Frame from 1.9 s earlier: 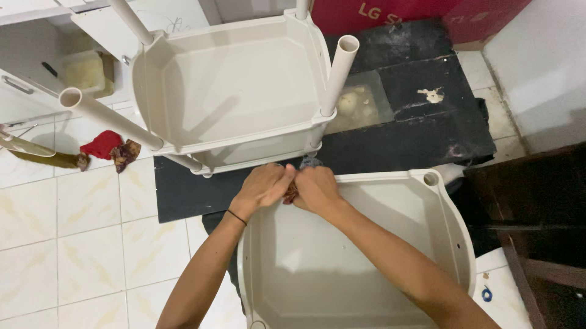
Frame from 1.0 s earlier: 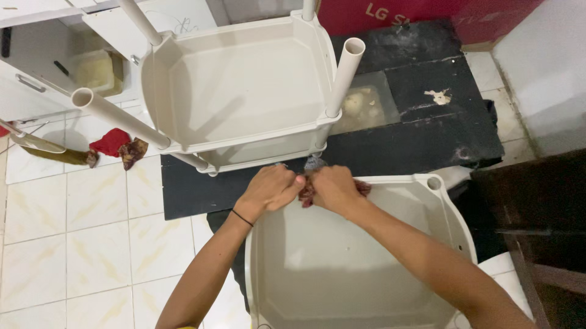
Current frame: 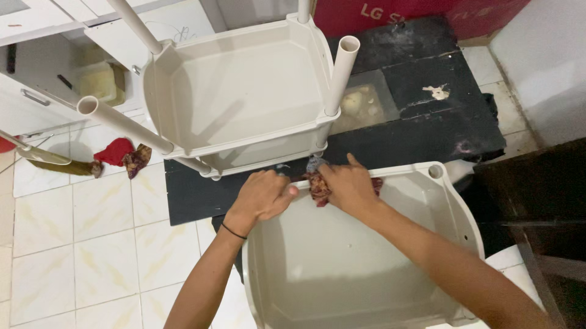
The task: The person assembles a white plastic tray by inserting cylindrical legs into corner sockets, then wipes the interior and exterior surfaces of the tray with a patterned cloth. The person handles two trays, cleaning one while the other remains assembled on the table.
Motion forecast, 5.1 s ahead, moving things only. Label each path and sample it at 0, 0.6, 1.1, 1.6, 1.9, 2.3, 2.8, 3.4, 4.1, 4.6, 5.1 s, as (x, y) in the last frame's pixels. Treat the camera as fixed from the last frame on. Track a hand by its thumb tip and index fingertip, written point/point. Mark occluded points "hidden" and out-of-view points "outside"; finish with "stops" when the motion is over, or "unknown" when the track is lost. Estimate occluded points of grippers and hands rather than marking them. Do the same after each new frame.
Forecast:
white plastic tray without legs: (362, 251) (325, 256) (338, 252) (328, 252) (334, 247) (354, 219) (380, 214) (352, 236) (352, 235) (354, 239) (345, 240)
patterned purple-brown cloth: (322, 187) (327, 185) (371, 178) (339, 181) (393, 160) (413, 128) (395, 101) (332, 136) (365, 136) (317, 137) (357, 133)
left hand: (298, 185)/(279, 194) (320, 171)/(304, 187) (337, 172)/(306, 196) (338, 172)/(317, 184) (332, 182)/(294, 195) (336, 155)/(304, 180) (336, 168)/(315, 199) (326, 158)/(305, 128) (299, 174)/(280, 131) (297, 178)/(284, 135) (282, 184)/(262, 142)
right hand: (320, 203)/(324, 171) (326, 194)/(330, 182) (377, 190)/(378, 175) (339, 194)/(335, 177) (403, 186)/(399, 138) (413, 148)/(420, 126) (402, 121)/(412, 100) (335, 161)/(338, 132) (363, 150)/(375, 121) (320, 144)/(317, 123) (370, 156)/(373, 121)

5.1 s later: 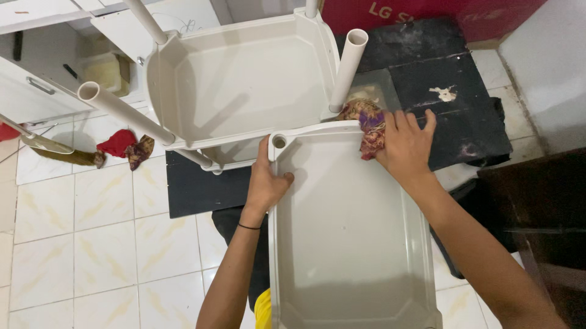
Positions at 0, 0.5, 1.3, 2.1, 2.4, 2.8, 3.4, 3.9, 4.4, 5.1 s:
white plastic tray without legs: (353, 233) (352, 235) (342, 236) (342, 224) (342, 223) (340, 223) (341, 226) (340, 226) (342, 224) (338, 222)
patterned purple-brown cloth: (368, 126) (291, 133) (336, 130) (416, 128) (386, 127) (395, 140) (361, 138) (328, 156) (330, 155) (369, 204)
left hand: (290, 174)/(272, 131) (283, 175)/(273, 134) (322, 125)/(317, 125) (326, 113)/(306, 135) (334, 114)/(312, 130) (322, 113)/(311, 127) (318, 110)/(298, 139) (302, 93)/(313, 123) (311, 101)/(296, 131) (320, 116)/(307, 133)
right hand: (380, 149)/(385, 114) (312, 138)/(310, 125) (343, 141)/(345, 129) (412, 128)/(413, 112) (380, 138)/(382, 128) (393, 150)/(396, 145) (359, 172)/(358, 128) (326, 181)/(319, 147) (338, 179)/(328, 155) (375, 233)/(377, 204)

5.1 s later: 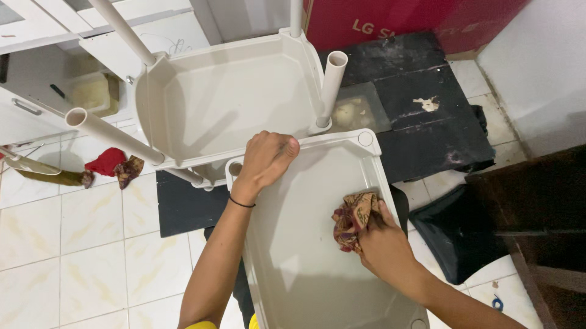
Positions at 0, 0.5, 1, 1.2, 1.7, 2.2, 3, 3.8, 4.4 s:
white plastic tray without legs: (322, 239) (325, 243) (312, 242) (313, 243) (313, 236) (307, 239) (294, 232) (325, 234) (328, 253)
patterned purple-brown cloth: (353, 219) (279, 217) (325, 179) (285, 224) (343, 184) (348, 218) (340, 193) (351, 184) (306, 197)
left hand: (299, 139)/(289, 154) (304, 139)/(294, 154) (285, 150)/(279, 155) (283, 148)/(274, 163) (280, 146)/(274, 156) (286, 156)/(270, 162) (247, 151)/(235, 156) (230, 183)/(210, 161) (288, 206)/(280, 186)
right hand: (361, 248)/(362, 219) (296, 240)/(275, 210) (326, 215)/(319, 177) (302, 257)/(279, 223) (353, 218)/(353, 180) (357, 244)/(359, 223) (355, 208)/(353, 172) (387, 194)/(366, 178) (344, 202)/(296, 167)

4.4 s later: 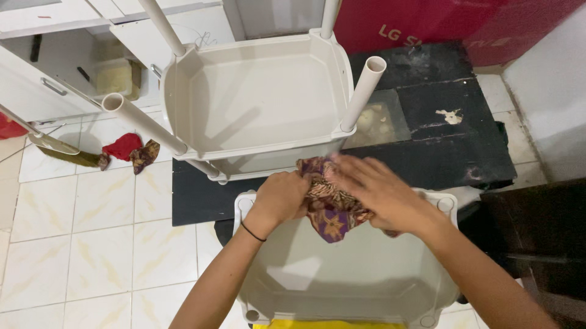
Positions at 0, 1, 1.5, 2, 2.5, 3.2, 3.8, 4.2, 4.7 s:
white plastic tray without legs: (346, 259) (349, 261) (341, 255) (360, 237) (382, 224) (323, 250) (281, 170) (280, 162) (278, 165)
patterned purple-brown cloth: (331, 201) (377, 210) (381, 194) (474, 190) (520, 190) (402, 236) (393, 205) (375, 188) (327, 177)
left hand: (309, 207)/(302, 186) (314, 206)/(306, 211) (311, 201)/(288, 211) (286, 241)/(288, 214) (310, 252)/(310, 209) (284, 249)/(290, 247) (201, 227)/(242, 201) (220, 183)/(234, 177) (219, 184)/(239, 178)
right hand: (370, 210)/(326, 170) (328, 207)/(315, 175) (389, 196)/(379, 183) (471, 154)/(462, 146) (532, 190)/(518, 165) (366, 208)/(354, 210) (363, 162)/(347, 163) (358, 147)/(352, 153) (311, 153)/(330, 127)

